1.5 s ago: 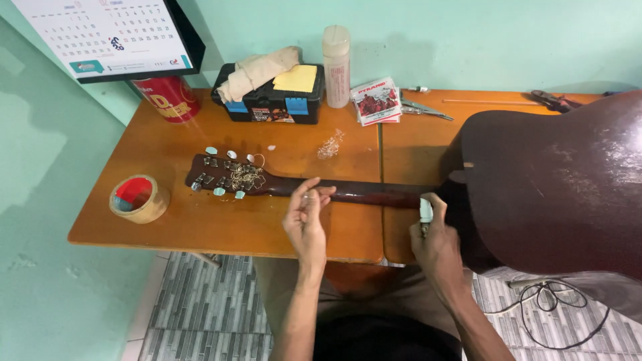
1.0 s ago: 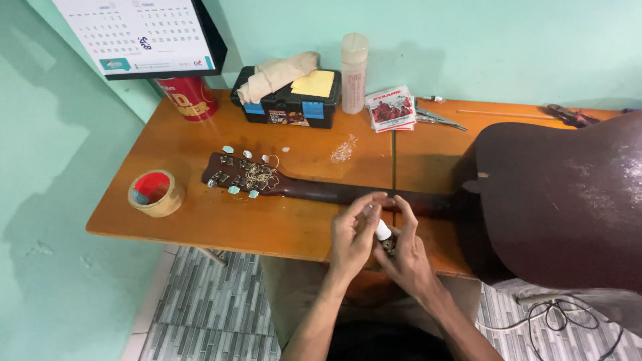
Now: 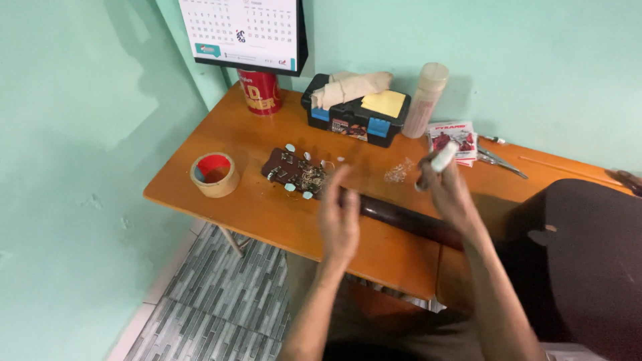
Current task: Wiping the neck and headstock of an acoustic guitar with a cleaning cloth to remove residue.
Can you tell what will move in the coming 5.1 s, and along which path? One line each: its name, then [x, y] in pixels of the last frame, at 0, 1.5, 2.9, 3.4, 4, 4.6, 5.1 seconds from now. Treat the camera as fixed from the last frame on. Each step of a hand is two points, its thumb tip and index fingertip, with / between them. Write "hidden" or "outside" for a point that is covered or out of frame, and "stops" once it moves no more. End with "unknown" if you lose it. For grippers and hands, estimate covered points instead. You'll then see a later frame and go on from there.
small dark spray bottle with white top: [436, 166] [423, 140] stops
cream cleaning cloth: [350, 88] [349, 81] [486, 206] [441, 225] [369, 197] [465, 240] [371, 203]
left hand: [351, 191]/[347, 168] [286, 191]/[290, 179] [283, 178]/[281, 163] [259, 170]/[262, 156] [262, 172]/[264, 155] [263, 170]/[262, 158] [269, 171]/[268, 158]
right hand: [422, 166]/[418, 164] [371, 53]/[368, 53] [464, 223]/[472, 198] [405, 233]/[404, 203] [339, 202]/[331, 182] [437, 241]/[429, 214] [349, 203]/[340, 188]

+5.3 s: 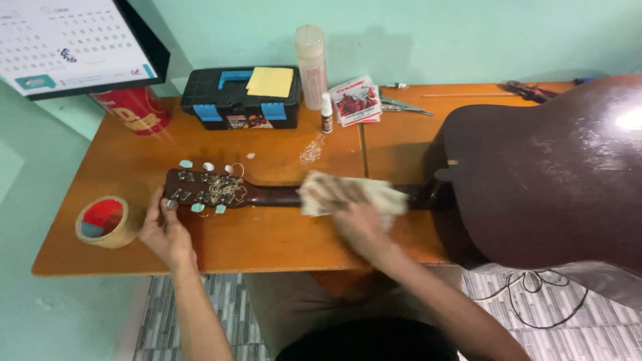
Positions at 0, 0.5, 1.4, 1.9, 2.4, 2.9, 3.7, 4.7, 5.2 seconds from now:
cream cleaning cloth: [351, 198] [379, 201] [380, 198] [310, 197] [289, 194] [295, 192] [318, 196] [365, 198] [340, 196]
right hand: [297, 209]/[293, 202] [349, 207]/[334, 189] [350, 207]/[333, 196] [276, 214]/[270, 200] [255, 213]/[243, 203] [260, 208]/[247, 192] [281, 204]/[272, 201] [327, 213]/[323, 198] [314, 211]/[305, 187]

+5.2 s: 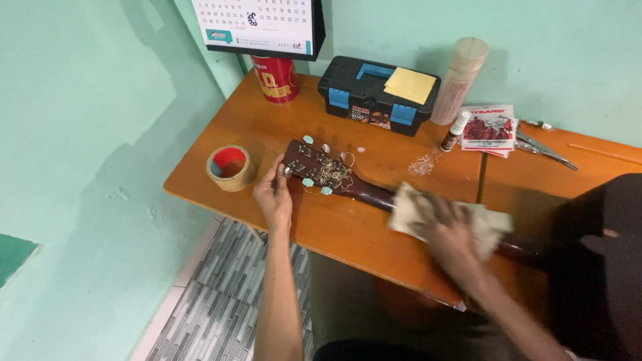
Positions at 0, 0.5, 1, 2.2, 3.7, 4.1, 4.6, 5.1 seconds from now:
cream cleaning cloth: [448, 221] [411, 204] [489, 233] [510, 242] [372, 183] [368, 185] [372, 194] [364, 192]
right hand: [414, 225]/[414, 199] [380, 213]/[375, 194] [447, 235]/[445, 211] [477, 242]/[470, 213] [356, 197]/[343, 196] [334, 191]/[321, 181] [331, 202]/[325, 191] [333, 192]/[324, 194]

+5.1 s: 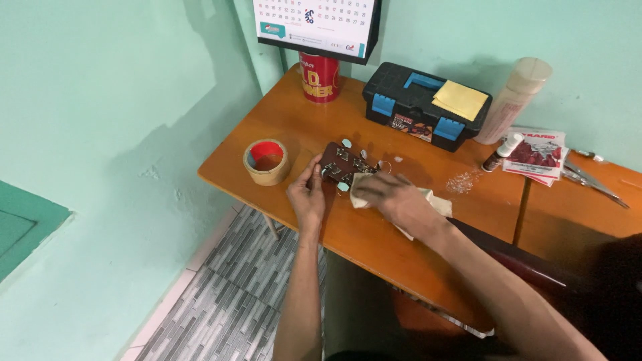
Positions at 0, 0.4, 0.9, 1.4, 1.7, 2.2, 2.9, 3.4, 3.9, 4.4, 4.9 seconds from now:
cream cleaning cloth: [401, 203] [466, 224] [424, 205] [466, 230] [472, 233] [390, 191] [401, 195] [397, 194] [397, 194] [390, 174] [387, 171]
right hand: [370, 198]/[360, 199] [441, 229]/[431, 223] [384, 200]/[380, 178] [434, 235]/[413, 221] [425, 227]/[417, 206] [404, 144]/[384, 156] [376, 178]/[374, 157] [374, 176]/[373, 160] [373, 172]/[373, 160] [374, 147]/[373, 138] [363, 148]/[364, 150]

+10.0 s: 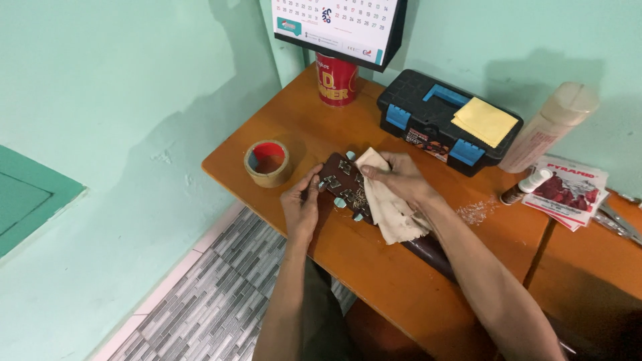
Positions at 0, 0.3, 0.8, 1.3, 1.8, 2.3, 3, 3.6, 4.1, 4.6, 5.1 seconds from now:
right hand: [359, 170]/[366, 172] [359, 164]/[373, 181] [359, 173]/[365, 174] [374, 160]/[369, 160] [357, 170]/[363, 157] [375, 155]/[374, 155] [361, 174]/[367, 167] stops

